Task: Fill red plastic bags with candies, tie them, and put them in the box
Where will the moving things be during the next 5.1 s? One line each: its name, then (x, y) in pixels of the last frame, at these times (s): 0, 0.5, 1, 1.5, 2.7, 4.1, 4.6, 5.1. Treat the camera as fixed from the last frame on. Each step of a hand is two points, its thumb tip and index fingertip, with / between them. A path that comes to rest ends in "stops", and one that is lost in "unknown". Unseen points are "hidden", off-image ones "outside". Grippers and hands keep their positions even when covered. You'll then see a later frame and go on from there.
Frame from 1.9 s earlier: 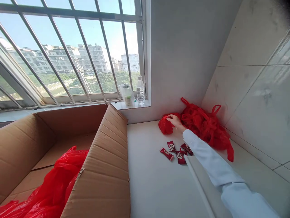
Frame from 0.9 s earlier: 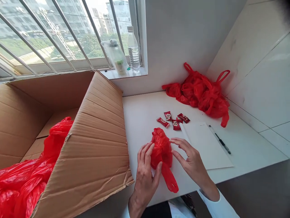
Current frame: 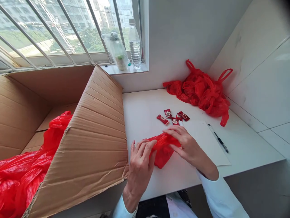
red plastic bag of candies: (162, 150) (160, 147) (163, 145) (163, 147) (159, 158) (162, 147) (166, 144) (162, 146)
left hand: (152, 152)/(158, 145) (129, 139)/(130, 132) (162, 159)/(166, 149) (153, 158)/(155, 159) (143, 172)/(145, 159) (147, 156)/(152, 152) (155, 148)/(159, 136) (149, 148)/(149, 136)
right hand: (172, 143)/(164, 133) (193, 126)/(196, 123) (195, 147)/(195, 137) (174, 157)/(169, 149) (176, 164)/(171, 149) (180, 150)/(169, 142) (176, 150)/(172, 137) (173, 141)/(170, 140)

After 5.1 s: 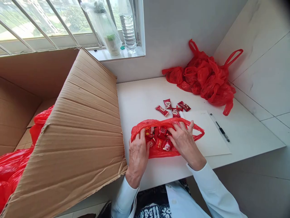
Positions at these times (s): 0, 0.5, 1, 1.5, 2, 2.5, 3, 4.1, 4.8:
red plastic bag of candies: (160, 138) (155, 137) (155, 141) (160, 144) (159, 147) (160, 146) (158, 149) (160, 153) (154, 165)
left hand: (148, 141)/(147, 129) (144, 140)/(143, 128) (154, 145)/(152, 140) (153, 144)/(153, 139) (152, 144)/(151, 137) (152, 148)/(155, 142) (148, 144)/(152, 141) (144, 181)/(154, 177) (81, 188)/(98, 198)
right hand: (172, 133)/(169, 132) (150, 130)/(155, 130) (162, 142)/(157, 139) (161, 138)/(158, 140) (161, 131)/(160, 138) (159, 141)/(158, 138) (155, 137)/(154, 137) (185, 143)/(175, 138) (210, 139)/(205, 134)

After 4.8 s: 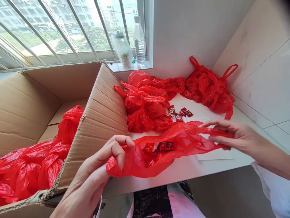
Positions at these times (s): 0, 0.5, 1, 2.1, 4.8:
red plastic bag of candies: (161, 151) (161, 148) (166, 164) (163, 157) hidden
left hand: (111, 157)/(120, 168) (124, 151)/(124, 131) (174, 154)/(171, 145) (150, 154)/(157, 157) unknown

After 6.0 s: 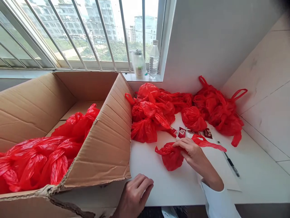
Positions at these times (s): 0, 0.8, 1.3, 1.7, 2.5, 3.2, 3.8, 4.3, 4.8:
red plastic bag of candies: (171, 156) (166, 170) (166, 167) (165, 167) (161, 157) (160, 160) (160, 167) (157, 165) (157, 160)
left hand: (151, 186)/(154, 189) (162, 159)/(167, 157) (153, 152)/(155, 153) (157, 159)/(166, 153) (161, 155)/(157, 141) (139, 162)/(144, 146) (151, 160)/(157, 156) (150, 172)/(153, 169) (144, 168)/(155, 156)
right hand: (182, 149)/(173, 147) (171, 160)/(166, 159) (183, 164)/(183, 165) (171, 159)/(167, 151) (171, 170)/(169, 170) (188, 167)/(189, 182) (185, 193)/(182, 206) (166, 164)/(164, 151) (168, 166)/(162, 140)

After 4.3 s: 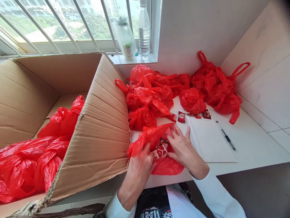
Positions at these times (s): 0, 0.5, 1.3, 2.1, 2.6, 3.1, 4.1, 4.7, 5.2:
red plastic bag of candies: (159, 151) (157, 147) (161, 150) (160, 149) (160, 147) (161, 150) (178, 151) (176, 155) (176, 161)
left hand: (152, 159)/(154, 155) (146, 156)/(156, 143) unknown
right hand: (167, 149)/(164, 137) (169, 150)/(162, 127) (174, 153)/(164, 139) (179, 140)/(176, 140) (177, 135)/(173, 132) (181, 156)/(174, 144) (230, 151)/(226, 149) (170, 143)/(162, 135) (181, 146)/(165, 138)

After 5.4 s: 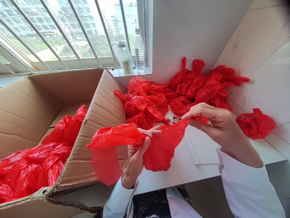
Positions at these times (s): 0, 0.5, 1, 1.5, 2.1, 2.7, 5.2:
red plastic bag of candies: (159, 148) (162, 157) (161, 171) (158, 159) (150, 165) (153, 151) (33, 135)
left hand: (149, 138)/(152, 139) (161, 138)/(155, 133) (163, 145)/(163, 162) (156, 168)/(163, 169) (141, 152)/(148, 147) (141, 159)/(145, 158) (150, 167)/(153, 169)
right hand: (186, 124)/(180, 122) (183, 137)/(174, 139) (159, 158)/(152, 141) (168, 153)/(162, 154) (148, 147)/(146, 148) (156, 133)/(155, 136) unknown

